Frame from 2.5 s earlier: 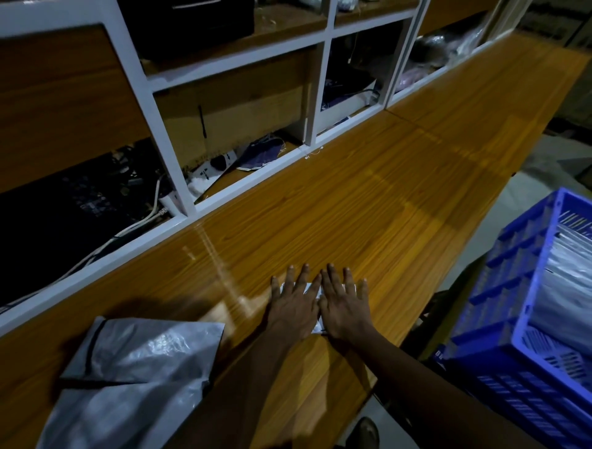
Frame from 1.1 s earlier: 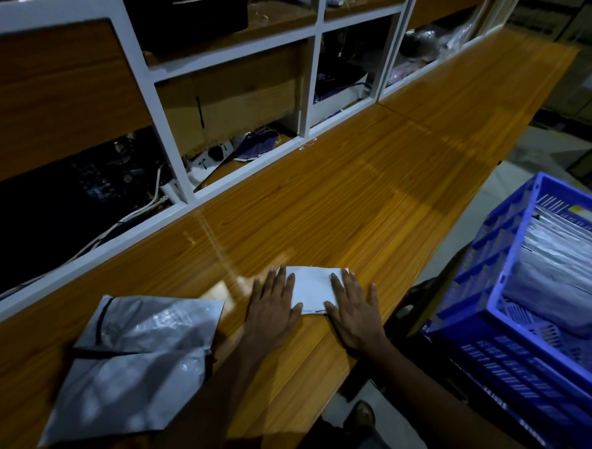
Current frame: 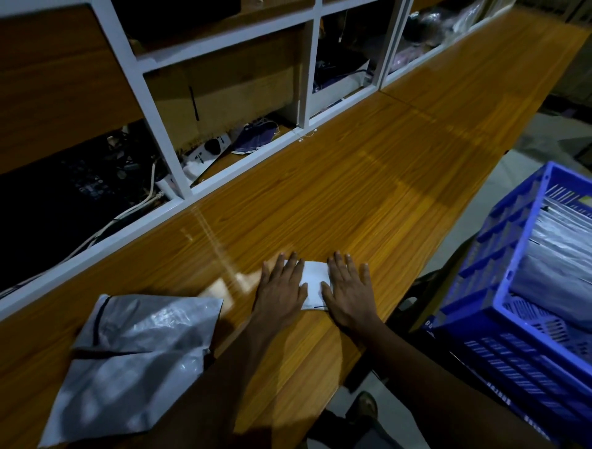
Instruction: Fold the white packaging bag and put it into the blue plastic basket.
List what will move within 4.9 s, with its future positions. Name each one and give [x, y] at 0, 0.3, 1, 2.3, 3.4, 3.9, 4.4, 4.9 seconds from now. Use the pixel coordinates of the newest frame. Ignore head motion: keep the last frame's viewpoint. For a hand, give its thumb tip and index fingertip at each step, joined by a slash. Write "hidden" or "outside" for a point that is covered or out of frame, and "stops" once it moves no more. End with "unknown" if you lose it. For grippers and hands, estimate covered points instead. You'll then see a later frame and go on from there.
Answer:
white packaging bag: [314, 286] [316, 286] [312, 288] [310, 288] [313, 285] [312, 288] [315, 286] [357, 247]
left hand: [304, 285]/[297, 266] [295, 282]/[283, 260] [309, 284]/[303, 273] [303, 310]/[295, 263] [292, 288]/[283, 275] [301, 262]/[301, 253] [302, 256]/[303, 253] [352, 234]/[345, 226]
right hand: [324, 279]/[333, 259] [337, 276]/[350, 262] [314, 280]/[320, 262] [320, 310]/[328, 269] [334, 282]/[339, 268] [327, 268]/[330, 254] [326, 268]/[334, 255] [374, 234]/[370, 240]

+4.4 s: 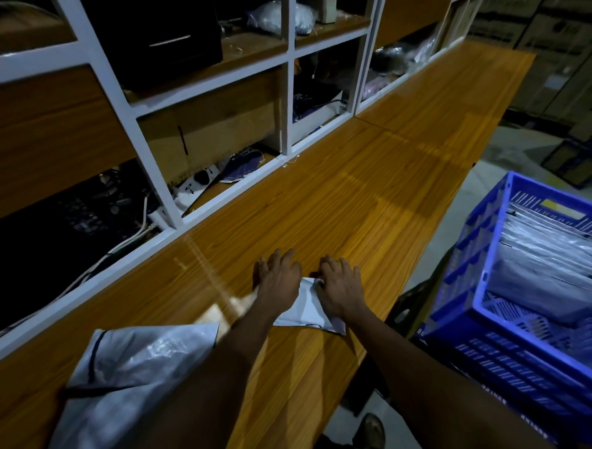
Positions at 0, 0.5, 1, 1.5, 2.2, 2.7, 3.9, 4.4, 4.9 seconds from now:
white packaging bag: [308, 304] [344, 262] [479, 235] [549, 278] [523, 289] [517, 280] [519, 287] [519, 287] hidden
left hand: [294, 275]/[294, 272] [339, 250]/[331, 243] [478, 207]/[472, 209] [561, 256]/[546, 255] [521, 285]/[533, 253] [503, 274]/[530, 234] [439, 245]/[430, 218] [240, 330]/[232, 298] [193, 360]/[178, 338]
right hand: [317, 285]/[324, 272] [357, 248]/[355, 254] [515, 210]/[498, 220] [586, 264]/[567, 271] [537, 299]/[556, 266] [524, 288]/[554, 249] [468, 244]/[468, 232] [261, 309]/[264, 297] [218, 356]/[222, 341]

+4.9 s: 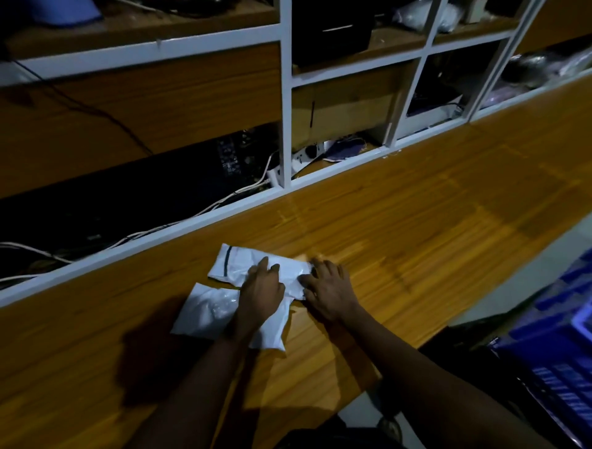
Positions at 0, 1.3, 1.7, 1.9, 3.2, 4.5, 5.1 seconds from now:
white packaging bag with black stripe: [262, 271] [379, 269] [379, 271] stops
left hand: [283, 287]/[275, 268] [380, 274]/[374, 254] [380, 267]/[373, 253] [381, 273]/[376, 250] [376, 274]/[376, 253] [370, 286]/[358, 256] [376, 268]/[371, 259]
right hand: [305, 289]/[307, 282] [387, 270]/[395, 255] [386, 260]/[389, 255] [385, 273]/[392, 259] [382, 272]/[387, 258] [399, 274]/[413, 256] [382, 269]/[386, 259]

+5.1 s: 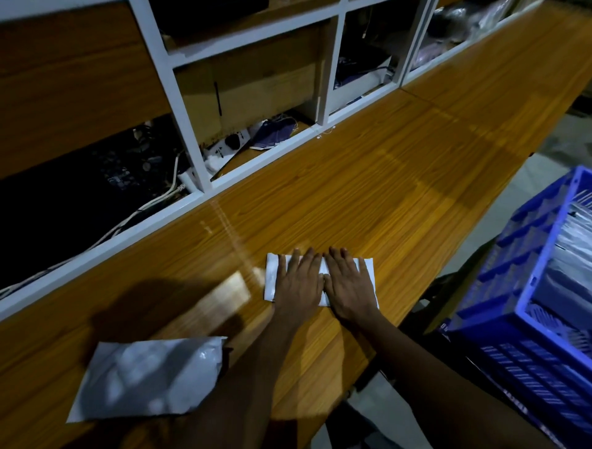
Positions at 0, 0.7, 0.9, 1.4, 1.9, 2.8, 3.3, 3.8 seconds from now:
left hand: [320, 274]/[315, 262] [313, 268]/[307, 257] [305, 273]/[301, 257] [282, 259]/[274, 241] [299, 253]/[284, 250] [316, 279]/[314, 270] unknown
right hand: [326, 275]/[330, 260] [325, 267]/[337, 247] [335, 271]/[347, 251] [351, 260]/[367, 244] [328, 253]/[347, 248] [316, 269]/[321, 259] unknown

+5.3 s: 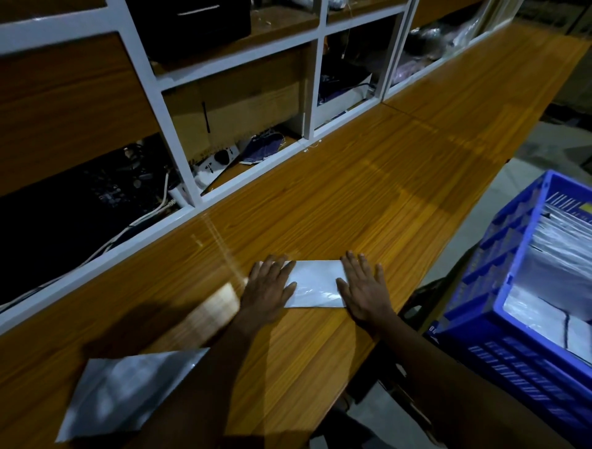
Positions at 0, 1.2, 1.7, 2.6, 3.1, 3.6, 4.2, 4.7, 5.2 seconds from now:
white packaging bag with black stripe: [314, 283] [311, 286] [310, 285] [387, 245] outside [573, 298] [563, 292] [565, 293] [572, 293]
left hand: [292, 283]/[288, 268] [311, 306]/[303, 277] [292, 311]/[293, 292] [368, 218]/[361, 217] outside/[591, 233] [562, 278]/[558, 274] [520, 333]/[536, 302] [505, 335]/[533, 301] [521, 320]/[536, 291]
right hand: [340, 279]/[345, 258] [322, 293]/[329, 273] [327, 298]/[333, 281] [400, 224]/[402, 229] outside outside [571, 303]/outside [566, 303]/outside [577, 299]/outside

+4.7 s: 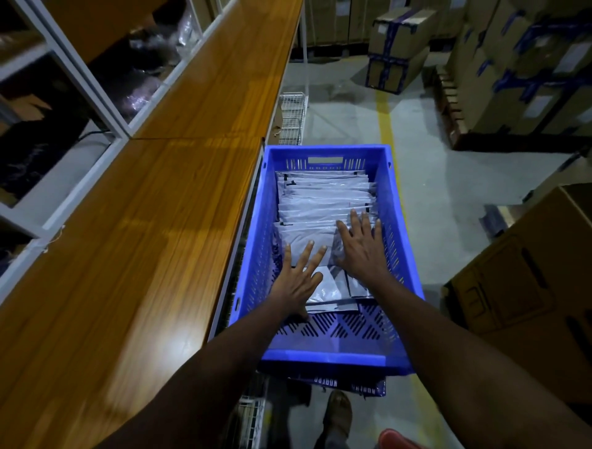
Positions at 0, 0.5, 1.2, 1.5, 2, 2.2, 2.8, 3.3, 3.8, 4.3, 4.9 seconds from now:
white packaging bag with black stripe: [327, 248] [328, 247] [323, 240] [320, 238] [320, 240] hidden hidden hidden hidden hidden hidden
left hand: [308, 317]/[314, 269] [311, 295]/[308, 262] [312, 274]/[312, 219] [303, 266]/[308, 217] [306, 256]/[303, 208] [296, 232]/[284, 199] outside outside outside outside outside
right hand: [334, 255]/[341, 219] [331, 253]/[342, 219] [320, 265]/[329, 218] [321, 265]/[332, 216] [321, 257]/[333, 217] [312, 239]/[323, 215] [29, 436]/[53, 389] outside outside outside/[87, 421] outside/[97, 421]

